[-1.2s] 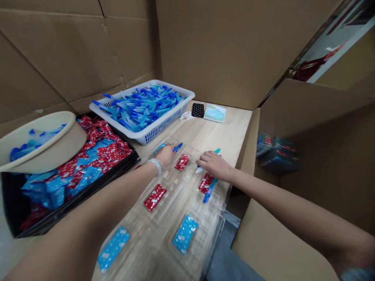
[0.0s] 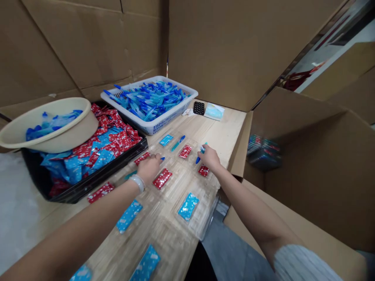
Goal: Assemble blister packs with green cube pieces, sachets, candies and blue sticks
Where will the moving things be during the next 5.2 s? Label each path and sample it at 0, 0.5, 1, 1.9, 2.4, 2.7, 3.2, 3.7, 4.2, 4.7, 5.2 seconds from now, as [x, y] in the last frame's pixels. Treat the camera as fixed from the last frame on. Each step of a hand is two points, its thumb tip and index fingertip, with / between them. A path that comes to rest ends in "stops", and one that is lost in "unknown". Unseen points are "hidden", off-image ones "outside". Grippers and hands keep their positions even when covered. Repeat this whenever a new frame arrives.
blue and teal stick: [146, 167] [157, 166] stops
blue and teal stick: hidden [230, 183] [210, 207] [207, 212] stops
blue and teal stick: hidden hidden hidden hidden hidden hidden [133, 96] [107, 207] [121, 202] stops
blue and teal stick: hidden hidden hidden hidden hidden hidden [130, 108] [53, 259] [145, 230] stops
blue and teal stick: hidden hidden hidden hidden hidden hidden [112, 86] outside [102, 247] [142, 232] outside
blue and teal stick: hidden hidden hidden hidden hidden hidden hidden hidden [154, 216] [176, 239] [195, 257]
left hand: [161, 160]/[157, 160] [191, 175]/[192, 168] [204, 211]/[201, 188] [153, 125]/[151, 116] [146, 120]/[142, 114] [139, 111]/[137, 109] [119, 105]/[117, 108] outside [106, 267]/[114, 248] [128, 253]/[130, 235] outside
right hand: [199, 152]/[201, 148] [236, 160]/[229, 166] [223, 189]/[219, 188] [200, 128]/[208, 118] [154, 114]/[151, 104] [151, 101]/[153, 98] [131, 105]/[133, 104] [126, 200]/[121, 205] [143, 248]/[153, 236] [171, 257]/[174, 248] [187, 275]/[187, 263]

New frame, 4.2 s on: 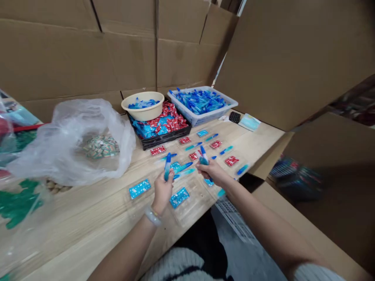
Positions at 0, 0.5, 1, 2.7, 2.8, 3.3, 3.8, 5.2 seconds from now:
blue and teal stick: [168, 166] [185, 171] [200, 224] hidden [146, 201] stops
blue and teal stick: [203, 155] [206, 177] [214, 191] hidden hidden hidden hidden hidden
left hand: [173, 171]/[172, 170] [178, 177]/[180, 169] [192, 218]/[195, 211] [87, 190]/[121, 176] [53, 210]/[107, 191] outside outside outside
right hand: [195, 167]/[198, 168] [204, 185]/[205, 185] [212, 198]/[210, 198] [77, 175]/[73, 163] [51, 225]/[49, 208] [64, 224]/[53, 225] [92, 172]/[93, 174] [88, 251]/[87, 254]

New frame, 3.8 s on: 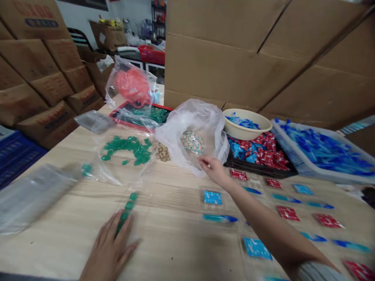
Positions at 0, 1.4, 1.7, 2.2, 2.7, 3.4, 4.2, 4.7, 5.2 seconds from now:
clear tray of green cubes: [125, 214] [112, 215] [114, 206] stops
left hand: [130, 243]/[132, 219] [136, 221]/[132, 203] [177, 188]/[179, 182] [164, 192]/[163, 187] [234, 171]/[230, 166] [203, 154]/[200, 152] [186, 143]/[187, 143] [186, 150]/[186, 149] [189, 154]/[191, 149]
right hand: [199, 164]/[196, 164] [176, 226]/[171, 225] [179, 237]/[181, 238] [179, 245]/[179, 242] [241, 208]/[234, 206] [245, 143]/[239, 143] [196, 146]/[193, 148] [193, 150]/[189, 151] [191, 155]/[188, 154]

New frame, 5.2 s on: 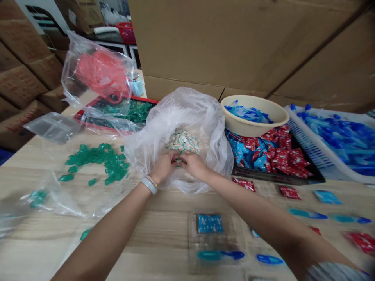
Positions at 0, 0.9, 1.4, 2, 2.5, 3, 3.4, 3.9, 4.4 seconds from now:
left hand: [178, 163]/[180, 155] [176, 162]/[178, 163] [177, 171]/[185, 166] [178, 171]/[185, 156] [179, 170]/[183, 154] [182, 166]/[184, 168] [182, 161]/[184, 159] [184, 158]/[184, 155] [184, 161]/[184, 156]
right hand: [181, 163]/[178, 161] [183, 168]/[181, 169] [187, 173]/[183, 169] [186, 171]/[181, 168] [186, 172]/[180, 170] [189, 171]/[183, 169] [194, 172]/[189, 169] stops

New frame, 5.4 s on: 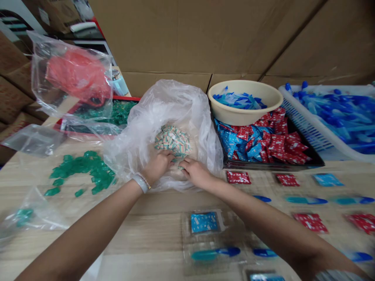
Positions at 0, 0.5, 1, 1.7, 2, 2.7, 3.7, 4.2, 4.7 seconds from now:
small green-white wrapped candy: hidden hidden hidden hidden hidden [174, 161] [208, 197] [226, 210] [226, 213]
small green-white wrapped candy: hidden hidden hidden hidden hidden [180, 164] [258, 175] [317, 217] [298, 222]
left hand: [174, 162]/[176, 162] [169, 157]/[173, 154] [171, 158]/[174, 157] [173, 154]/[178, 153] [172, 158]/[175, 157] [175, 162]/[179, 162] [217, 203]/[217, 199] [240, 228]/[239, 220] [242, 232]/[242, 221]
right hand: [183, 171]/[179, 169] [183, 167]/[178, 165] [183, 169]/[178, 167] [182, 169]/[178, 167] [183, 169]/[178, 166] [182, 168]/[176, 166] [255, 177]/[254, 177] [321, 222]/[313, 217] [306, 227]/[293, 220]

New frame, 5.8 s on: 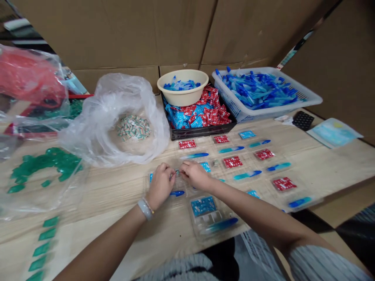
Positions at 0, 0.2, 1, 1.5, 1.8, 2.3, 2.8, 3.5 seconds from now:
left hand: [174, 174]/[175, 175] [173, 174]/[175, 176] [173, 177]/[177, 171] [122, 134]/[125, 141] [122, 135]/[121, 136] [118, 135]/[121, 133] [117, 135]/[121, 134] [120, 144]/[125, 140]
right hand: [182, 173]/[182, 175] [181, 175]/[181, 174] [181, 168]/[180, 167] [141, 131]/[146, 137] [132, 131]/[131, 132] [128, 136]/[128, 136] [122, 133]/[123, 135] [132, 141]/[130, 144]

